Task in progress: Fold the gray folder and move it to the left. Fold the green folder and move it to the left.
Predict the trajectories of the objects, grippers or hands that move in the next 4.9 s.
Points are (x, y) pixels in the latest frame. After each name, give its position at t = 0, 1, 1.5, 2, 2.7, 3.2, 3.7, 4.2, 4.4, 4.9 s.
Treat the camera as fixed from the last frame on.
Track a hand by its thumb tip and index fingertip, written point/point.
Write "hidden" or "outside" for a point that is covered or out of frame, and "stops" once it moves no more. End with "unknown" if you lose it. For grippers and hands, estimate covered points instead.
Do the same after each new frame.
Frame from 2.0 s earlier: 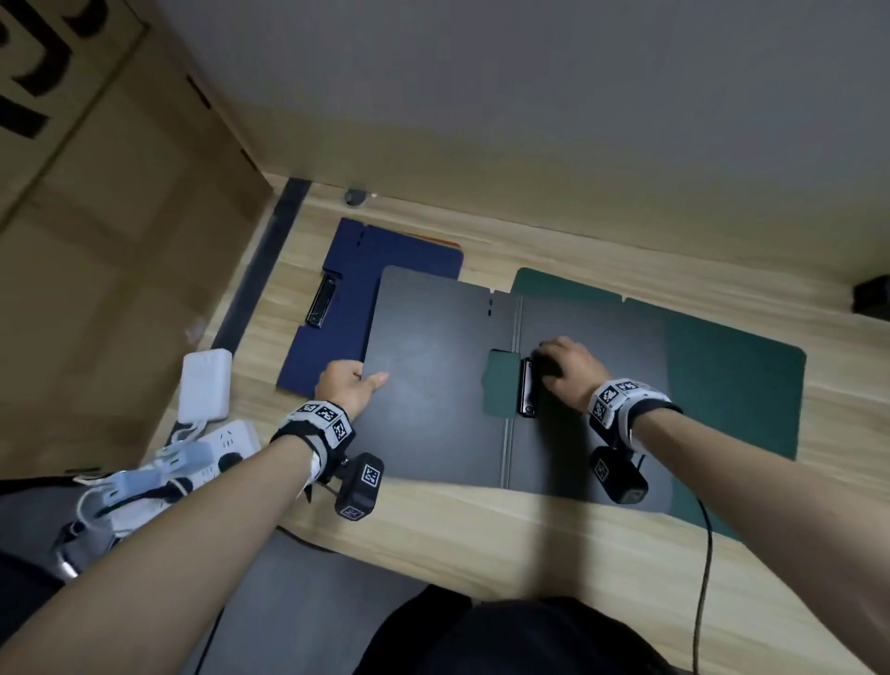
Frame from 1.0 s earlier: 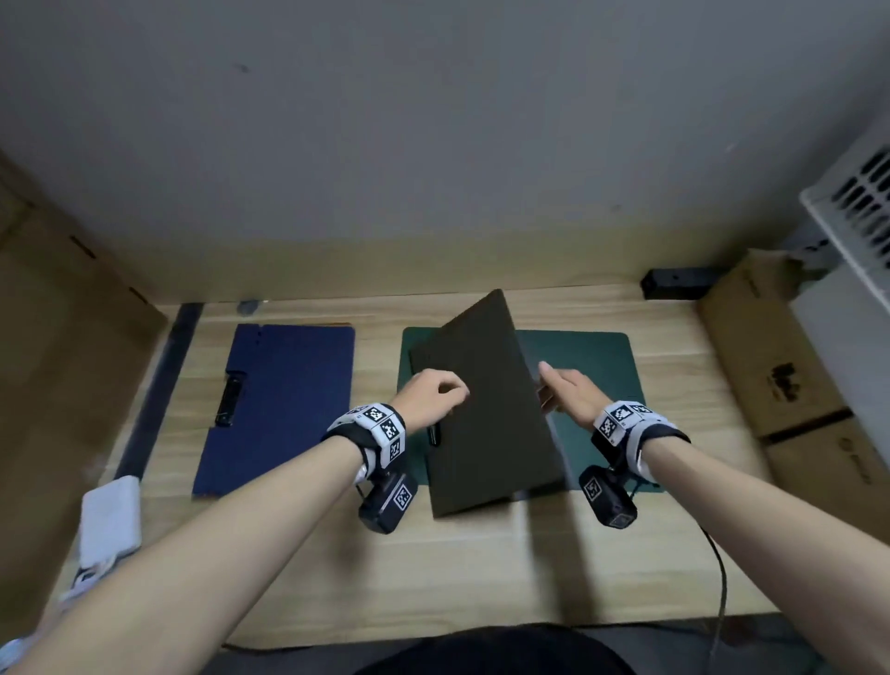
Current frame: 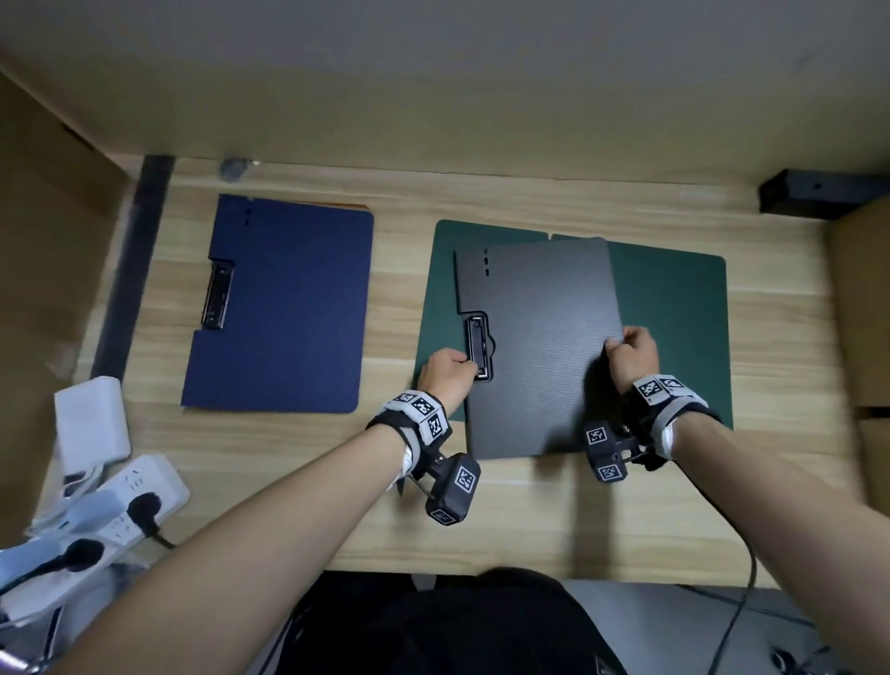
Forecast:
gray clipboard folder: (541, 348) (315, 306) (311, 303) (305, 304) (285, 300) stops
green clipboard folder: (665, 313) (665, 313) (665, 313) (665, 313) (665, 313) (556, 334) (451, 327) (513, 332) (529, 319) (520, 331)
left hand: (474, 369)/(476, 368) (205, 310)/(200, 285) (205, 310)/(204, 286) (213, 313)/(207, 278) (428, 330)/(421, 307) (402, 326)/(400, 327) (299, 309)/(290, 292) (463, 272)/(464, 275) (501, 304)/(515, 306) (453, 370)/(440, 366)
right hand: (611, 343)/(613, 338) (367, 311)/(377, 310) (350, 309)/(374, 302) (387, 318)/(389, 305) (626, 391)/(632, 368) (564, 367)/(574, 353) (454, 358)/(473, 348) (542, 329)/(540, 329) (605, 316)/(588, 334) (583, 353)/(585, 357)

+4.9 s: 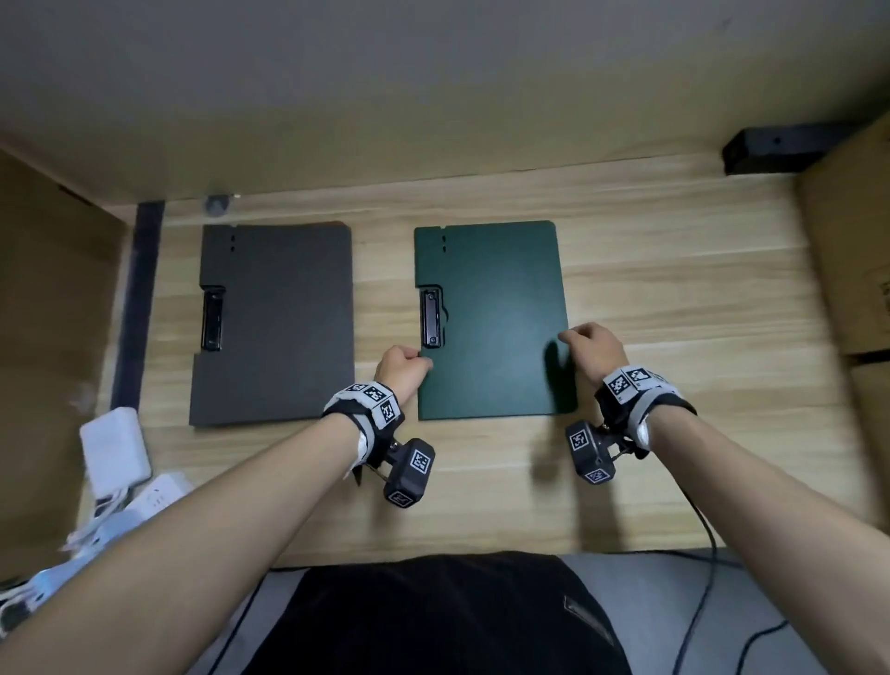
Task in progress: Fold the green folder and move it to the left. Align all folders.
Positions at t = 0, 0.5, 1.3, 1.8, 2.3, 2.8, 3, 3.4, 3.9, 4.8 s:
green clipboard folder: (495, 320) (421, 312) (299, 317) (298, 322) (319, 341) (402, 248) (453, 216) (475, 272) (466, 268) (459, 273)
blue-topped stack of folders: hidden hidden hidden hidden hidden hidden (425, 65) (462, 198) (450, 170) (445, 183)
left hand: (434, 364)/(423, 362) (349, 346)/(336, 342) (204, 351)/(193, 347) (229, 336)/(199, 337) (255, 325)/(243, 360) (335, 255)/(313, 261) (381, 246)/(356, 228) (419, 302)/(394, 271) (389, 301)/(376, 247) (329, 152)/(332, 153)
right hand: (560, 335)/(565, 339) (461, 330)/(491, 346) (333, 339)/(355, 344) (341, 341)/(357, 336) (356, 346)/(375, 349) (436, 295)/(458, 278) (491, 269)/(520, 238) (510, 305)/(538, 277) (569, 157)/(563, 170) (572, 142)/(582, 194)

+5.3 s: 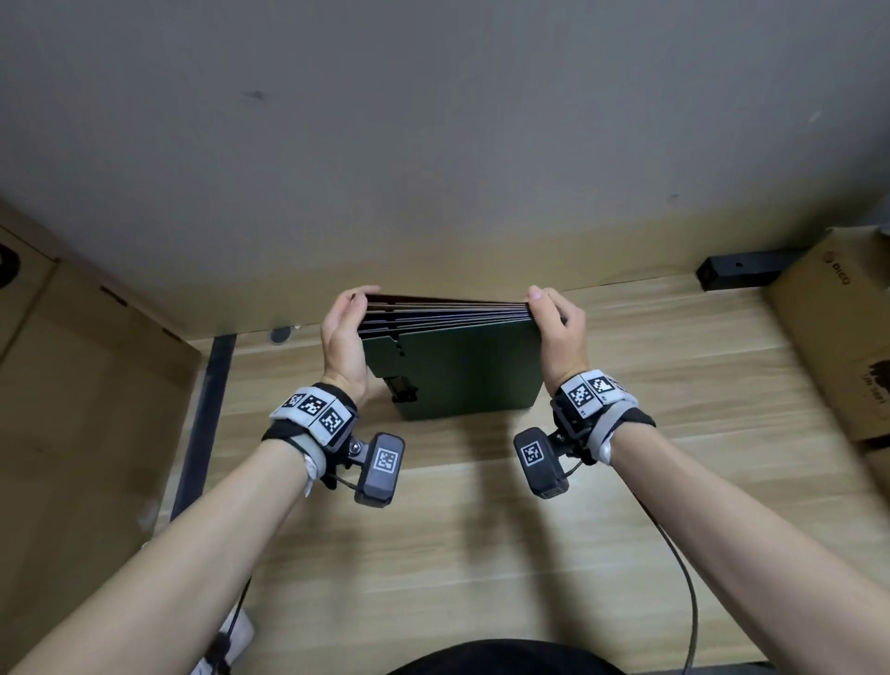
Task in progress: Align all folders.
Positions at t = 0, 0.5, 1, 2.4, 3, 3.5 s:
green clipboard folder: (459, 367) (460, 370) (464, 373) (435, 347) (294, 399) (276, 396)
blue-topped stack of folders: (448, 310) (448, 306) (456, 312) (421, 262) hidden hidden
left hand: (365, 300)/(383, 295) (368, 300)/(381, 284) (373, 298)/(382, 307) (392, 361)/(370, 332) (254, 381)/(245, 383) (231, 384)/(220, 388)
right hand: (531, 290)/(543, 326) (514, 280)/(520, 291) (519, 308)/(531, 308) (474, 355)/(490, 330) (324, 380)/(356, 359) (301, 378)/(338, 369)

